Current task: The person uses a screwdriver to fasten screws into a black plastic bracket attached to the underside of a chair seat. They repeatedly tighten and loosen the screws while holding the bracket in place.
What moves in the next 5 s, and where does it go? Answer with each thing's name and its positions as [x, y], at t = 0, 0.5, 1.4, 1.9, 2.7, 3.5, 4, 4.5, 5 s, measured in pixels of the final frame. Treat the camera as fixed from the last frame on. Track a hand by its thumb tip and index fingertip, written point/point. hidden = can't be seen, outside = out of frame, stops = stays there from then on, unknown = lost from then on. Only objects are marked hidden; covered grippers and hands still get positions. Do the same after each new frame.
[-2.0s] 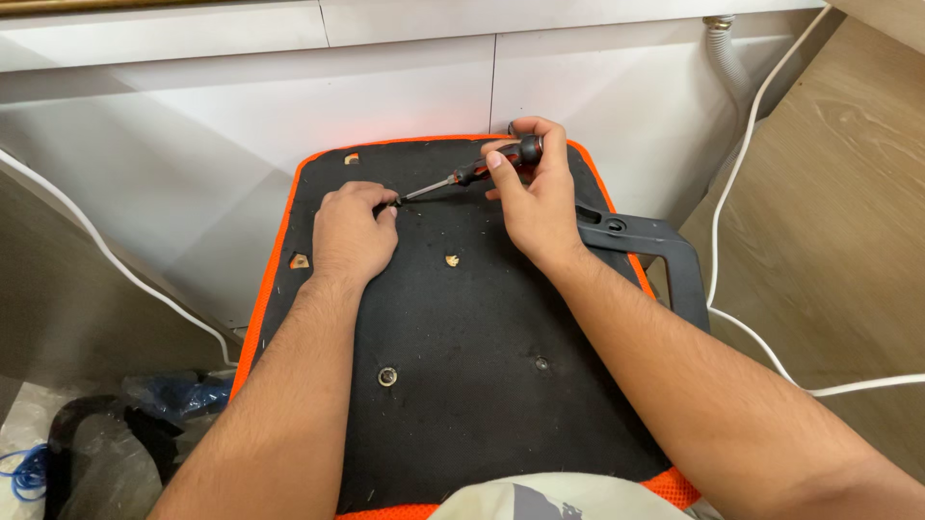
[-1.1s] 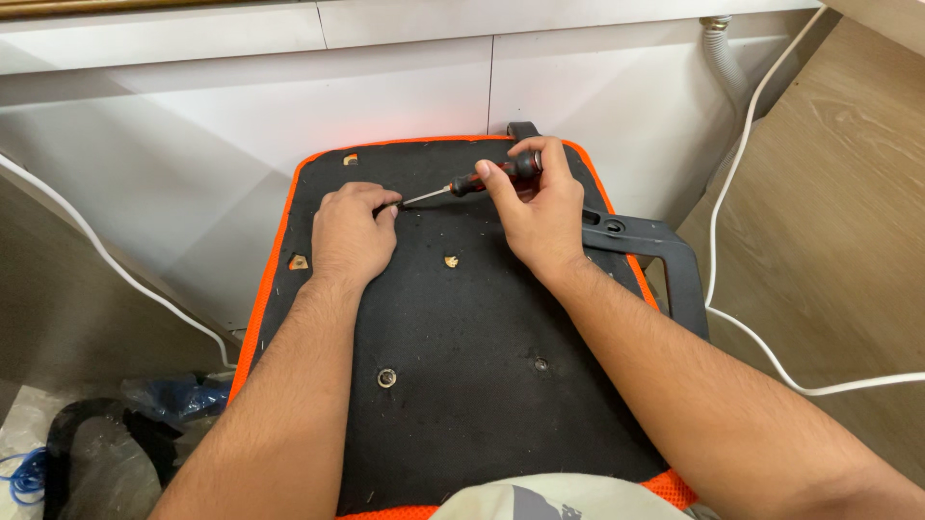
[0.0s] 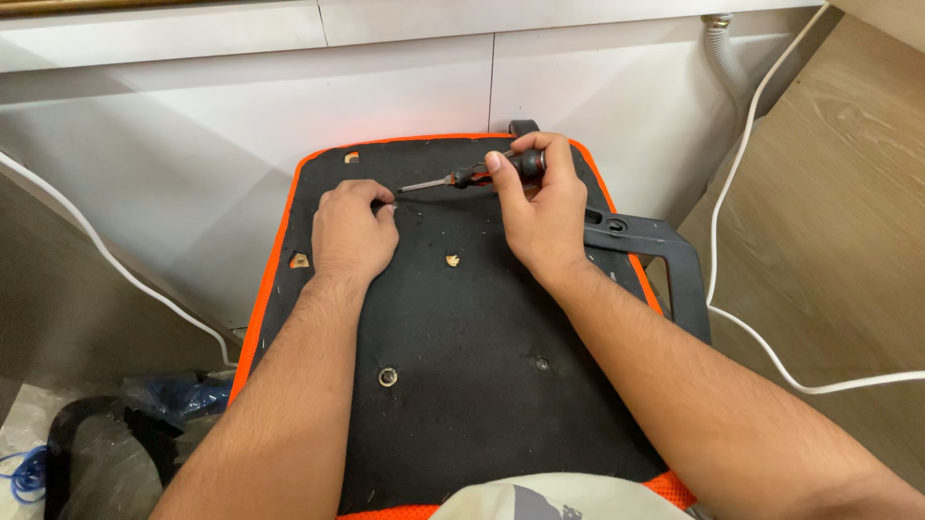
red and black screwdriver: [474, 175] [601, 171] [620, 195] [662, 145] [652, 158] [651, 154] [650, 148] [662, 145] [670, 148]
black plastic armrest bracket: [624, 231] [624, 231] [624, 231] [603, 235] stops
small dark screw: hidden [502, 194] [502, 194] [502, 194] [502, 194] [502, 194] [502, 194] [507, 180] [581, 215]
left hand: [388, 209]/[389, 200] [456, 210]/[451, 190] [546, 269]/[557, 216] [570, 281]/[559, 216] [572, 274]/[556, 214] [578, 268]/[561, 211] [510, 214]/[501, 180] [514, 183]/[515, 174] [579, 220]/[589, 209]
right hand: [494, 157]/[517, 149] [646, 121]/[643, 142] [671, 157]/[658, 173] [717, 83]/[708, 94] [676, 100]/[676, 99] [697, 72]/[651, 127] [686, 73]/[642, 126] [720, 61]/[663, 114] [738, 61]/[673, 114]

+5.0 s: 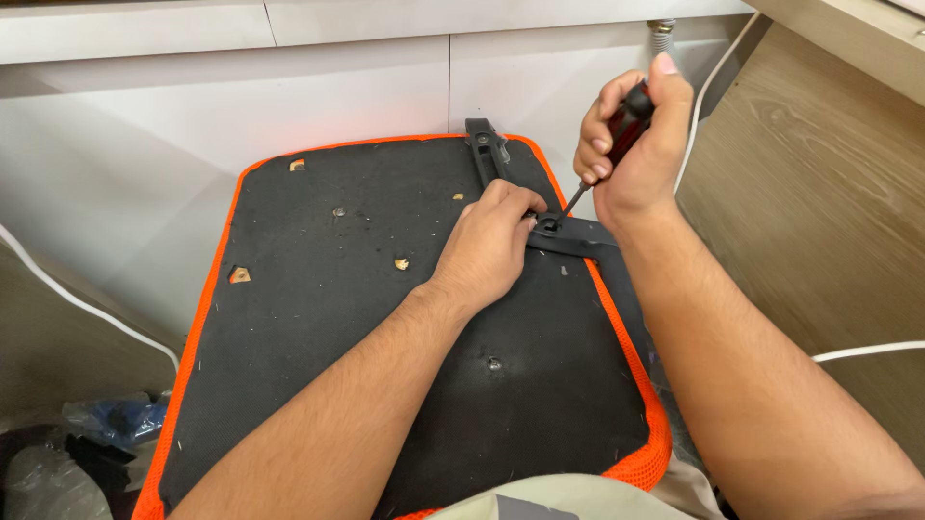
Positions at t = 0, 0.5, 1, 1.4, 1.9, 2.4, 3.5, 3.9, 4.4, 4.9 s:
red and black screwdriver: [613, 147] [660, 140] [644, 143] [632, 146] [629, 145] [634, 126] [604, 126] [584, 121] [583, 120] [575, 127]
small dark screw: [532, 215] [532, 212] [533, 211] [547, 221] [551, 227] hidden [547, 218] stops
left hand: [531, 221]/[541, 209] [531, 214]/[537, 204] [533, 215]/[539, 205] [543, 217]/[549, 211] [549, 221]/[554, 218] [536, 247]/[551, 222] [534, 246]/[522, 214] stops
right hand: [671, 60]/[614, 113] [757, 51]/[679, 97] [709, 59]/[646, 111] [688, 63]/[628, 117] [684, 65]/[626, 117] [720, 33]/[641, 94] [677, 28]/[607, 91] [641, 22]/[578, 91] [646, 23]/[583, 76] [598, 50]/[574, 73]

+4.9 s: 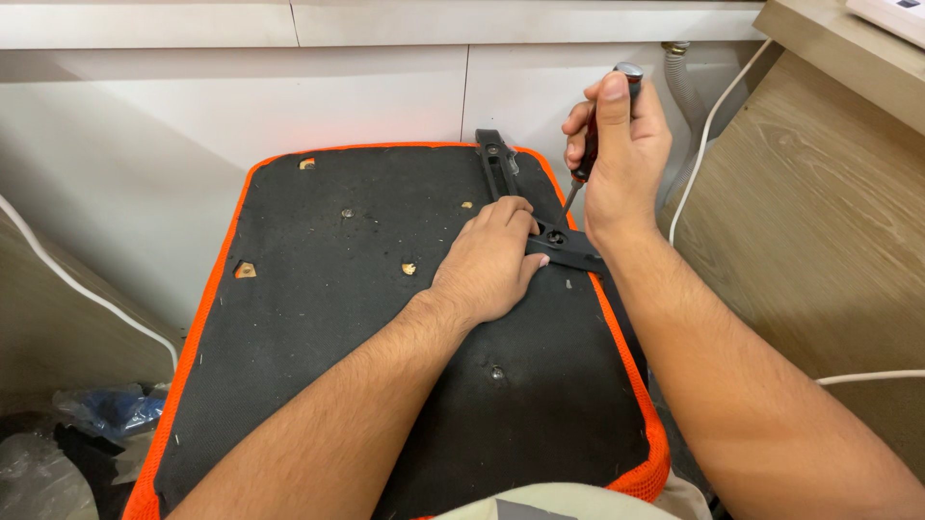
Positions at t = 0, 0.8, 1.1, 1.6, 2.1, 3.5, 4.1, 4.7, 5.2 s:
red and black screwdriver: [591, 149] [607, 135] [602, 139] [597, 133] [588, 134] [588, 135] [597, 139] [591, 144] [585, 143]
black plastic armrest bracket: [559, 243] [556, 247] [557, 247] [560, 244] [560, 244] [562, 241] [565, 244] [576, 251] [572, 248]
left hand: [544, 259]/[533, 230] [552, 267]/[551, 223] [550, 271]/[549, 225] [547, 267]/[542, 227] [547, 269]/[541, 224] [545, 254]/[531, 220] [546, 260]/[537, 226] [568, 229]/[559, 224] [566, 218]/[562, 228]
right hand: [620, 77]/[593, 97] [595, 113]/[602, 100] [610, 111]/[600, 93] [576, 117]/[594, 113] [577, 117]/[583, 119] [570, 127]/[585, 118] [574, 134]/[594, 123] [564, 157]/[585, 149] [564, 164]/[574, 161]

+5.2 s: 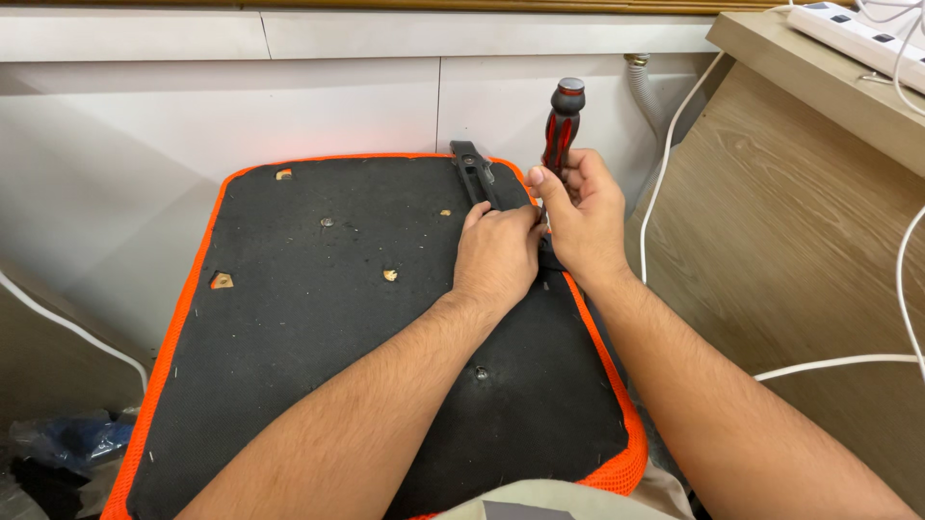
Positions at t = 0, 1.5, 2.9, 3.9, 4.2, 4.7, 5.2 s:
red and black screwdriver: [556, 152] [566, 156] [565, 162] [573, 164] [579, 170] [580, 172] [565, 161]
black plastic armrest bracket: [548, 253] [574, 250] [568, 255] [568, 257] [564, 255] [562, 256] [548, 255]
left hand: [542, 224]/[538, 234] [544, 247]/[536, 230] [534, 271]/[537, 241] [534, 275]/[535, 243] [533, 275]/[532, 240] [532, 276]/[532, 240] [508, 241]/[502, 220]
right hand: [538, 172]/[548, 169] [577, 106]/[567, 102] [588, 86]/[560, 94] [611, 78]/[565, 106] [615, 86]/[583, 114] [615, 91]/[584, 122] [611, 69]/[566, 103]

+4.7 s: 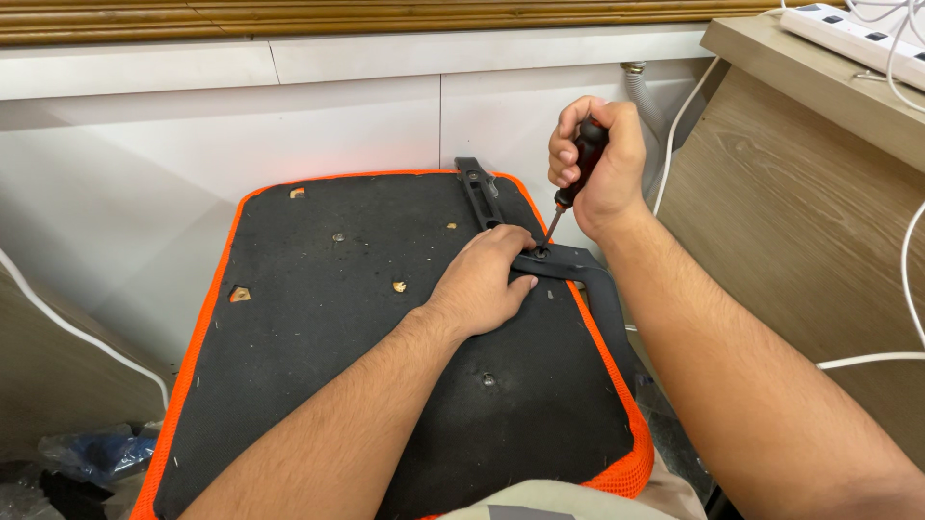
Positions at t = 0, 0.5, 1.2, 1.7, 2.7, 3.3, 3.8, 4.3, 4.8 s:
red and black screwdriver: [574, 179] [557, 170] [503, 181] [502, 211] [481, 255] [472, 248] stops
left hand: [533, 281]/[531, 246] [508, 248]/[502, 229] [397, 252]/[395, 241] [394, 243]/[386, 241] [356, 216]/[352, 221] [329, 226]/[339, 221] [337, 240]/[334, 236] [336, 238]/[333, 233] [330, 236]/[331, 235]
right hand: [602, 102]/[574, 132] [594, 82]/[555, 116] [486, 167]/[477, 179] [473, 210]/[478, 207] [454, 254]/[448, 248] [440, 247]/[441, 238] [443, 238]/[442, 240] stops

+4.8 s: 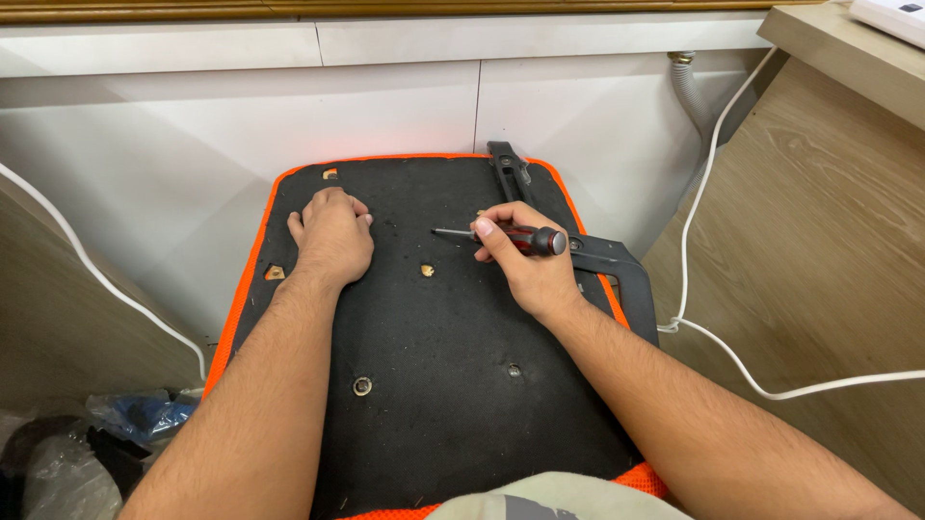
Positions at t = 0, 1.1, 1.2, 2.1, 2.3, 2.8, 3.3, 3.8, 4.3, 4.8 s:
red and black screwdriver: [507, 237] [515, 229] [525, 227] [500, 229] [495, 228] [496, 225] [508, 219] [537, 175] [522, 151] [547, 155]
small metal nut: hidden hidden hidden [408, 215] [412, 216] [418, 218] [424, 218] [435, 218] [448, 223] [455, 223]
left hand: [363, 220]/[364, 220] [405, 207]/[396, 207] [424, 214]/[415, 211] [412, 222]/[410, 210] [416, 223]/[411, 214] [421, 226]/[416, 211] [423, 227]/[427, 209] [432, 227]/[438, 211] [448, 230]/[452, 212] [460, 229]/[455, 221]
right hand: [480, 223]/[479, 226] [486, 215]/[505, 217] [492, 211]/[512, 213] [507, 214]/[500, 216] [504, 218]/[495, 215] [509, 213]/[511, 210] [511, 185]/[523, 197] [533, 128]/[554, 145] [517, 132]/[553, 97] [547, 127]/[588, 79]

